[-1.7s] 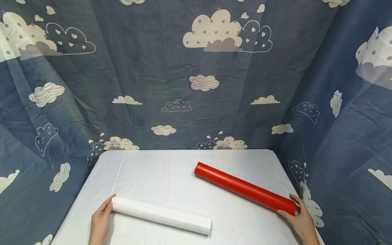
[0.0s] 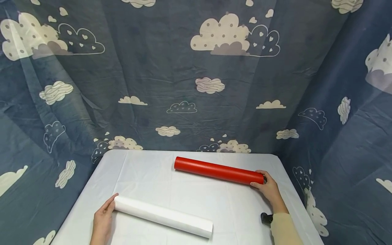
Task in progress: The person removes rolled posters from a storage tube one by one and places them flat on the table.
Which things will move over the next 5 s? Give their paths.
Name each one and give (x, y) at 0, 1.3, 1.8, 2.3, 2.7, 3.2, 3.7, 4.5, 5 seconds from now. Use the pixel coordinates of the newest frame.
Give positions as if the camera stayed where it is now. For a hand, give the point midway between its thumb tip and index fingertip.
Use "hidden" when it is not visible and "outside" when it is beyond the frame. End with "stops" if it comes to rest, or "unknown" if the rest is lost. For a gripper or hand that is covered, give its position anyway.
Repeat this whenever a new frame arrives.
red storage tube: (219, 171) (196, 160) (194, 157) stops
racing poster with white back: (163, 216) (163, 217) (163, 217) (164, 217) (163, 216) (163, 217) (163, 216) (175, 205) (182, 204)
left hand: (123, 195) (123, 194) (123, 194) (123, 194) (123, 194) (123, 194) (124, 194) (133, 194) (140, 196)
right hand: (258, 175) (233, 158) (230, 155) (229, 153) (230, 154) (231, 156) (238, 157) (214, 197) (209, 208)

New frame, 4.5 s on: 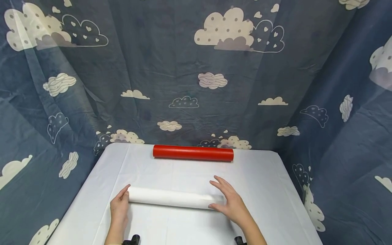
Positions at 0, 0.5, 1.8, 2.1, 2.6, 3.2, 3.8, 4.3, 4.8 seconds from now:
racing poster with white back: (176, 199) (183, 198) (183, 201) (182, 202) (185, 201) (189, 199) (193, 201) (195, 198) (195, 195)
left hand: (135, 187) (141, 189) (179, 195) (179, 197) (187, 201) (190, 201) (197, 207) (206, 209) (206, 207)
right hand: (214, 192) (209, 202) (213, 203) (213, 202) (212, 194) (208, 186) (205, 182) (201, 182) (205, 184)

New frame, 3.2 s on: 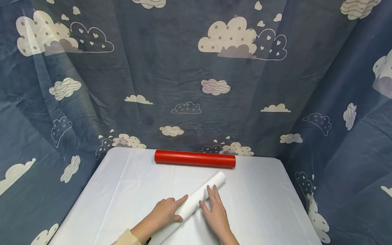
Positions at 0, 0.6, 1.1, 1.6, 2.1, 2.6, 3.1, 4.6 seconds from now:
racing poster with white back: (190, 205) (195, 208) (197, 205) (197, 201) stops
left hand: (191, 207) (199, 214) (208, 216) (208, 213) (207, 213) (207, 216) (205, 217) (200, 216)
right hand: (210, 192) (207, 188) (202, 188) (206, 190) (209, 201) (210, 204) (211, 204) (218, 203)

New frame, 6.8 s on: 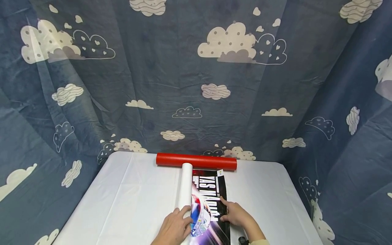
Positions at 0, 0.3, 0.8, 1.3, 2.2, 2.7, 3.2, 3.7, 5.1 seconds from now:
left hand: (196, 222) (196, 221) (196, 221) (195, 222) (191, 222) (189, 221) (193, 222) (185, 218) (178, 215)
right hand: (225, 208) (226, 207) (227, 207) (229, 208) (229, 207) (232, 208) (233, 208) (234, 208) (240, 208)

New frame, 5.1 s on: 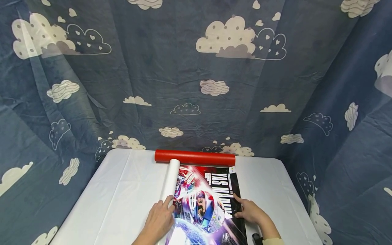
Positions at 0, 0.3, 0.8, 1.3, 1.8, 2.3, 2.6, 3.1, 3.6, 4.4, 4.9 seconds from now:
left hand: (178, 211) (177, 211) (175, 211) (172, 210) (170, 207) (167, 209) (166, 209) (163, 209) (159, 208) (150, 205) (141, 198)
right hand: (238, 204) (240, 204) (241, 204) (242, 204) (245, 205) (247, 205) (248, 206) (250, 205) (251, 205) (255, 205) (257, 204)

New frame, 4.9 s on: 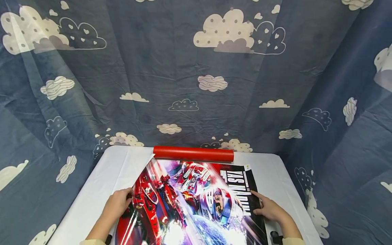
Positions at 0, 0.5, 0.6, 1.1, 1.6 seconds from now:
left hand: (140, 196) (138, 194) (136, 193) (126, 186) (123, 185)
right hand: (256, 200) (260, 198) (262, 199) (276, 197) (279, 195)

